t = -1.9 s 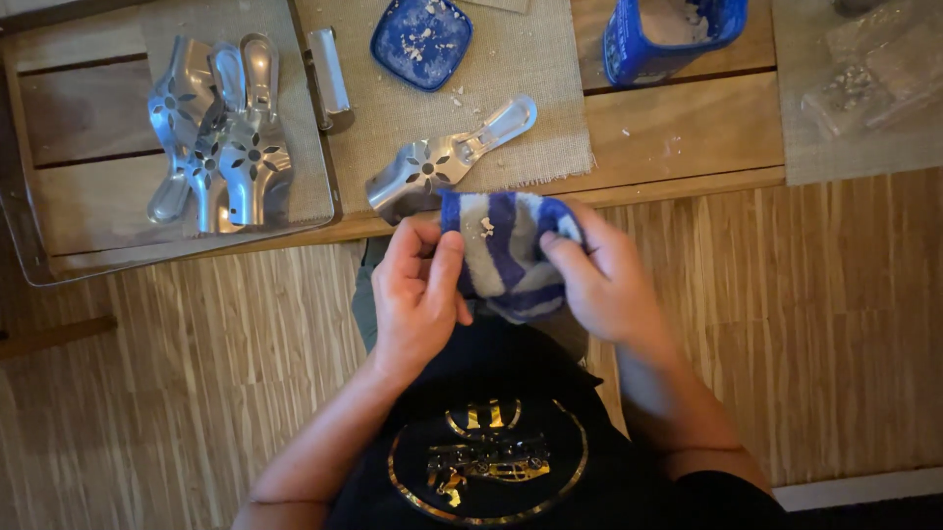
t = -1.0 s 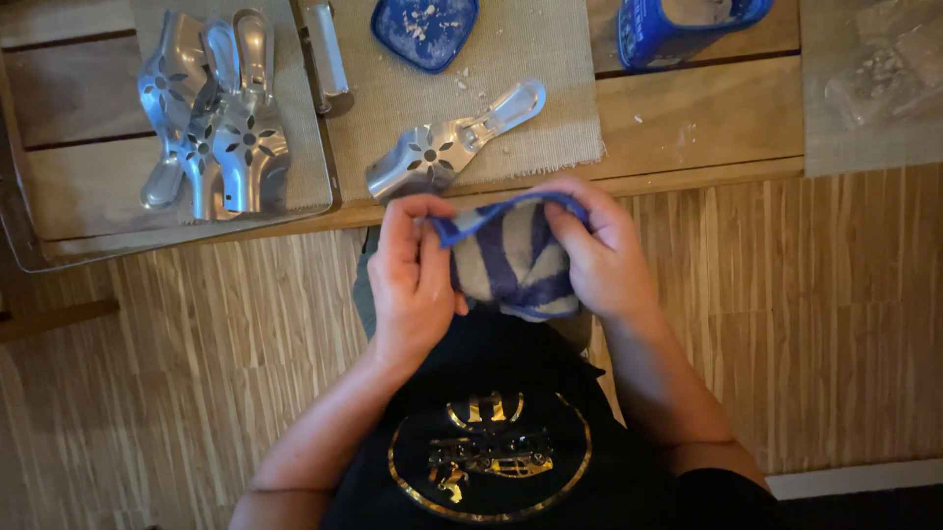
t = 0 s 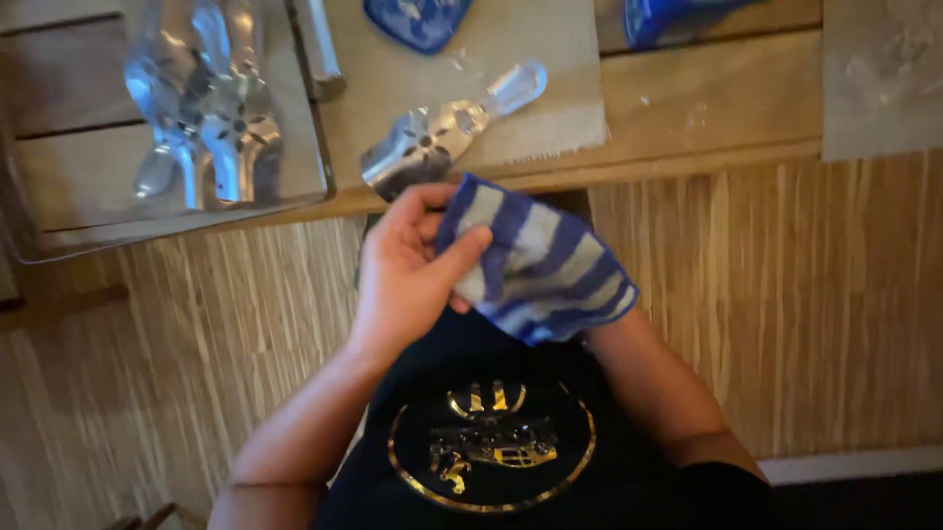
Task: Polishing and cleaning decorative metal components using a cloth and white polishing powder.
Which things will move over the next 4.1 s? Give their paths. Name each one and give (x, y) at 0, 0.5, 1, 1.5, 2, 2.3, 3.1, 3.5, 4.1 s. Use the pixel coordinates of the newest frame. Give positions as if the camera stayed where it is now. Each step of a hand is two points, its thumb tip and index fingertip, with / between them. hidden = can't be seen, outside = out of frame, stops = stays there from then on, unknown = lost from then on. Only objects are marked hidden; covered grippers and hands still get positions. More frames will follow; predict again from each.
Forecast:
blue and grey striped cloth: (539, 262) (541, 258) (540, 251) (549, 249) (564, 249) (554, 269) (551, 239) (513, 255) (520, 229)
metal piece with flower cutout: (446, 132) (446, 132) (446, 132) (449, 116) (481, 221) (488, 225) (506, 264) (452, 276) (473, 266)
left hand: (485, 240)/(473, 206) (491, 245)/(468, 198) (478, 262)/(458, 189) (440, 168)/(409, 80) (479, 263)/(464, 215) (493, 265)/(467, 226) (490, 300)/(489, 307) (413, 277)/(390, 298) (439, 292)/(423, 311)
right hand: (455, 269)/(428, 233) (443, 295)/(403, 265) (461, 288)/(442, 238) (480, 217)/(483, 213) (467, 236)/(462, 204) (505, 218)/(482, 205) (551, 183)/(547, 170) (509, 246)/(501, 240) (548, 219)/(520, 205)

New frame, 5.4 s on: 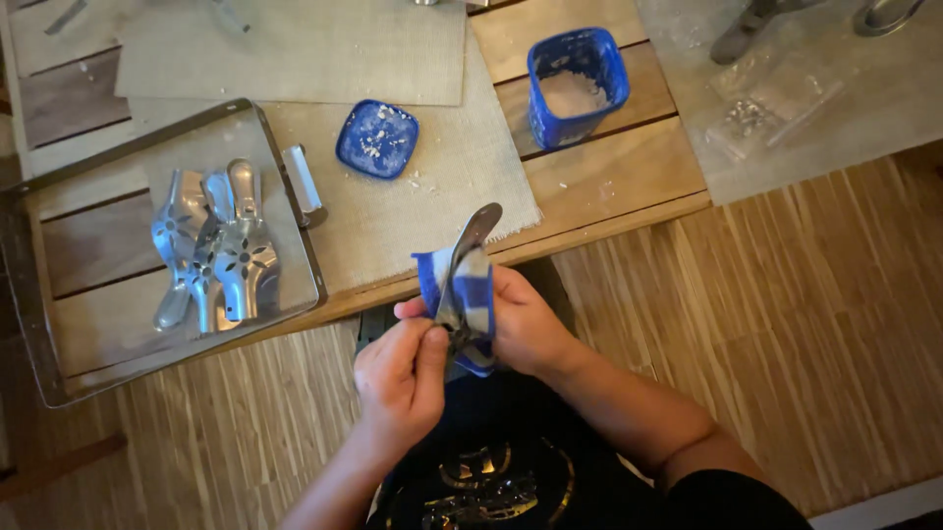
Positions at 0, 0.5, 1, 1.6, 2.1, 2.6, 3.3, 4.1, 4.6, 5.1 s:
blue and grey striped cloth: (469, 302) (456, 328) (446, 354) (464, 352) (502, 314) (482, 270) (480, 260) (467, 242) (459, 235) (476, 327)
metal piece with flower cutout: (454, 283) (450, 335) (410, 327) (414, 328) (433, 295) (480, 314) (448, 271) (450, 242) (450, 261) (401, 344)
left hand: (438, 330)/(437, 338) (441, 313)/(425, 258) (375, 241)/(402, 245) (370, 240)/(396, 237) (366, 297)/(388, 280) (458, 335)/(476, 339) (456, 309)/(459, 312) (453, 309)/(453, 317) (453, 320)/(447, 322) (408, 379)/(384, 328)
right hand: (461, 282)/(424, 278) (449, 310)/(437, 338) (446, 360)/(419, 348) (458, 343)/(436, 335) (530, 262)/(495, 265) (489, 242)/(472, 251) (465, 259)/(457, 207) (463, 255)/(479, 190) (475, 256)/(456, 226) (472, 326)/(439, 304)

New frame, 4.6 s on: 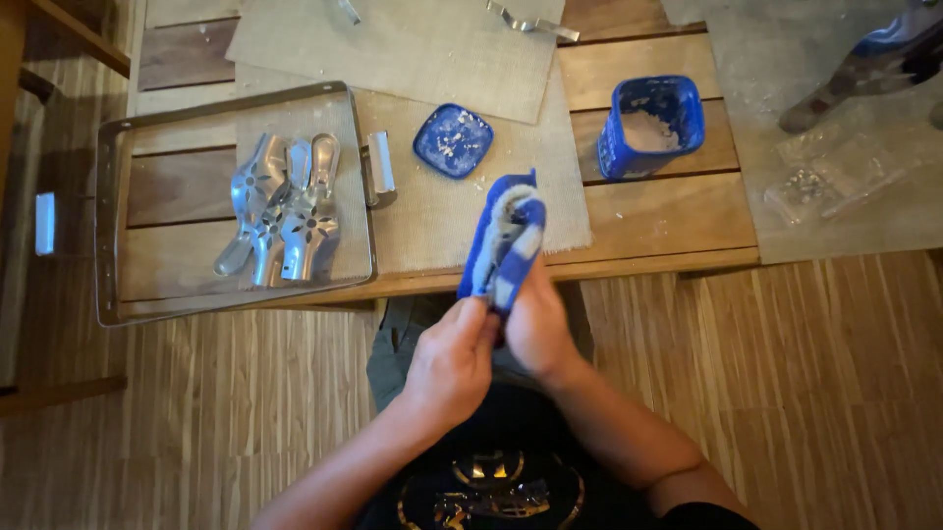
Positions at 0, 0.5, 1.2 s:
blue and grey striped cloth: (505, 243) (508, 332) (472, 344)
metal piece with flower cutout: (498, 262) (449, 327) (425, 296)
left hand: (492, 318)/(486, 320) (450, 361)/(435, 310) (380, 224)/(398, 250)
right hand: (518, 264)/(503, 234) (505, 330)/(476, 305) (467, 339)/(451, 320)

